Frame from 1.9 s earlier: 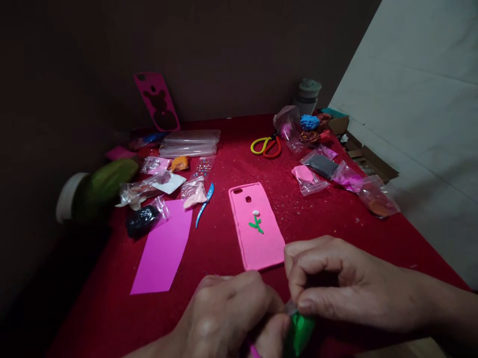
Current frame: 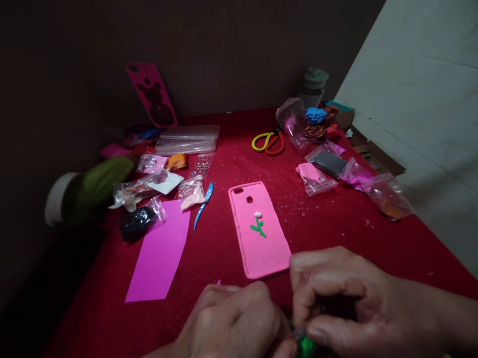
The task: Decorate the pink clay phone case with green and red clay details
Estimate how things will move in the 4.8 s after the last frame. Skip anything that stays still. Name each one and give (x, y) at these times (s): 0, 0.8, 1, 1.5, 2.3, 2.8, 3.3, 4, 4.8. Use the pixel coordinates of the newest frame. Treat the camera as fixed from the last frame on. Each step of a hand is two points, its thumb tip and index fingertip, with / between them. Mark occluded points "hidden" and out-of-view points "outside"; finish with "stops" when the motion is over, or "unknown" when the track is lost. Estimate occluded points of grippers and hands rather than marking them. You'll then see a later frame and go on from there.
bag of green clay: (306, 345) outside outside outside outside (385, 294) stops
pink sculpting tool: hidden hidden (215, 290) outside (237, 327) (214, 297) (199, 278) (205, 270) (205, 276)
right hand: (305, 331)/(310, 343) (307, 341)/(324, 347) (306, 343)/(321, 350) (314, 324)/(326, 330) (345, 298)/(347, 291) (317, 201)/(320, 209) (296, 194)/(290, 199) (284, 199)/(276, 194) (289, 180)/(279, 189)

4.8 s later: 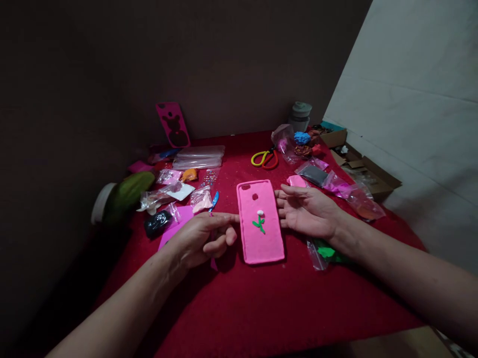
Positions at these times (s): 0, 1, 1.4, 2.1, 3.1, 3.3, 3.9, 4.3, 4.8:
pink clay phone case with flower: (260, 222) (260, 218) (259, 215) (257, 211) (262, 213) (261, 213) (244, 208) (246, 211) (243, 213)
bag of green clay: (325, 253) (325, 253) (325, 253) (325, 253) (325, 253) (325, 253) (325, 253) (336, 245) (339, 232)
pink sculpting tool: (213, 261) (217, 224) (216, 222) (214, 220) (216, 224) (216, 226) (205, 220) (205, 218) (204, 217)
left hand: (233, 219)/(243, 223) (243, 227)/(240, 233) (241, 223)/(240, 229) (239, 222)/(239, 230) (244, 230)/(245, 231) (245, 233)/(247, 234) (234, 228)/(237, 220) (233, 228)/(234, 224) (228, 232)/(230, 226)
right hand: (278, 187)/(270, 194) (283, 181)/(270, 186) (280, 190)/(279, 195) (274, 207)/(261, 200) (273, 205)/(261, 194) (273, 206)/(262, 193) (300, 210)/(290, 207) (331, 247)/(315, 235) (288, 193)/(274, 202)

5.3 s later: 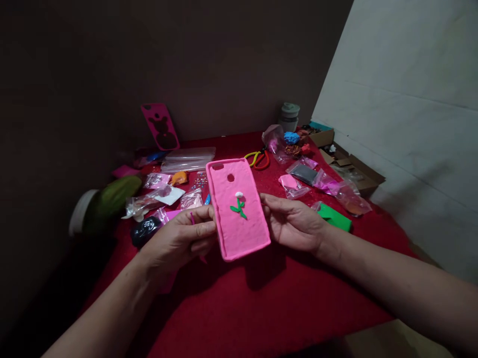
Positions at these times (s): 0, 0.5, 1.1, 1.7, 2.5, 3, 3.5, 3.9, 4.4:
pink clay phone case with flower: (238, 209) (240, 211) (243, 201) (251, 183) (246, 188) (245, 190) stops
pink sculpting tool: (193, 220) (194, 220) (189, 215) (175, 216) (241, 242) (243, 239) stops
left hand: (222, 224)/(225, 226) (225, 224)/(231, 225) (219, 213)/(223, 218) (168, 182)/(196, 201) (243, 261)/(248, 260) (244, 258)/(251, 259) (243, 256)/(250, 258) (245, 258)/(251, 260) (246, 257)/(253, 261)
right hand: (260, 202)/(249, 196) (255, 210)/(244, 199) (261, 205)/(257, 195) (267, 193)/(266, 184) (261, 202)/(261, 189) (258, 207)/(260, 199) (257, 209)/(264, 204) stops

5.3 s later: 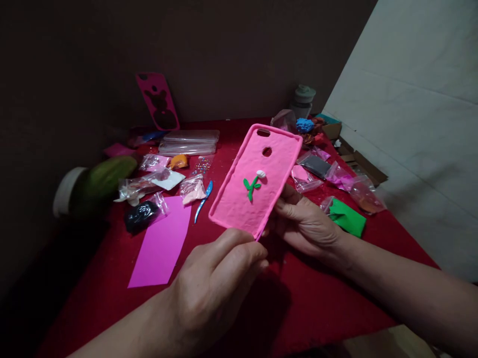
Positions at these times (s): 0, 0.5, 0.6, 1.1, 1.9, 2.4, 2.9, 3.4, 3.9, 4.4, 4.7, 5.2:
pink clay phone case with flower: (256, 181) (257, 180) (256, 181) (256, 183) (252, 184) (250, 186) (250, 186) (251, 188) (250, 187) (250, 190) (250, 193) (244, 207)
pink sculpting tool: (258, 238) (256, 236) (256, 237) (262, 240) (260, 233) (260, 234) (258, 237) (257, 243) (257, 242) (254, 244) (161, 221) hidden
left hand: (256, 258)/(266, 260) (255, 253)/(267, 258) (256, 258)/(268, 260) (256, 265)/(270, 268) (254, 250)/(265, 250) (252, 254)/(268, 256) (249, 259)/(265, 259) (252, 270)/(266, 267) (250, 265)/(266, 265) (243, 270)/(264, 265) (191, 191)/(205, 187) (223, 195)/(230, 194)
right hand: (272, 203)/(275, 196) (272, 203)/(275, 195) (273, 204)/(275, 195) (272, 205)/(271, 191) (267, 210)/(265, 195) (265, 212)/(262, 192) (268, 211)/(262, 192) (268, 212)/(266, 193) (269, 212)/(267, 193) (267, 209)/(266, 194) (271, 208)/(271, 195) (266, 217)/(253, 200)

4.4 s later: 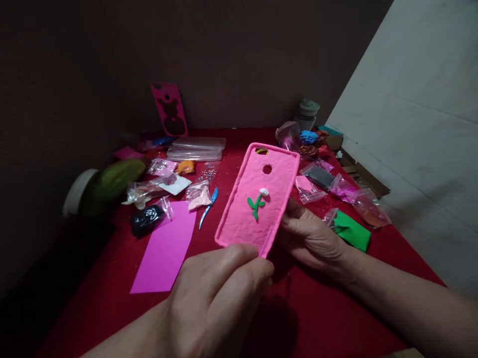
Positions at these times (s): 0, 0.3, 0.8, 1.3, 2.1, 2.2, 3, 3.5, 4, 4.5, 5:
pink clay phone case with flower: (258, 199) (257, 202) (251, 215) (253, 213) (256, 216) (256, 215) (260, 217) (262, 219) stops
pink sculpting tool: (263, 254) (174, 226) hidden hidden (202, 217) (201, 216) (207, 219) (210, 220) stops
left hand: (253, 280)/(272, 275) (203, 198)/(216, 195) (232, 203)/(238, 202) (233, 205)/(231, 211) (235, 206)/(230, 218) (235, 206)/(231, 220) (239, 209)/(237, 222) (241, 212)/(240, 223) stops
right hand: (274, 218)/(273, 204) (278, 217)/(278, 205) (273, 226)/(259, 209) (274, 220)/(262, 211) (277, 235)/(256, 209) (276, 239)/(255, 208) (267, 241)/(256, 217) (267, 235)/(257, 219) (281, 216)/(267, 217) (277, 233)/(263, 221) (269, 239)/(260, 225)

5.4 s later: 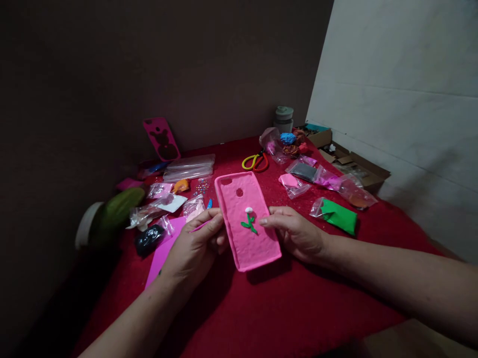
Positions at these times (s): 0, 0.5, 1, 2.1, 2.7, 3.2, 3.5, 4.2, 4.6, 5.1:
right hand: (256, 224)/(250, 224) (263, 210)/(250, 202) (265, 207)/(254, 204) (264, 207)/(258, 205) (263, 207)/(258, 204) (260, 206)/(256, 203) (259, 206)/(256, 203) (259, 207)/(260, 204) (269, 190)/(268, 194) (255, 172)/(253, 182)

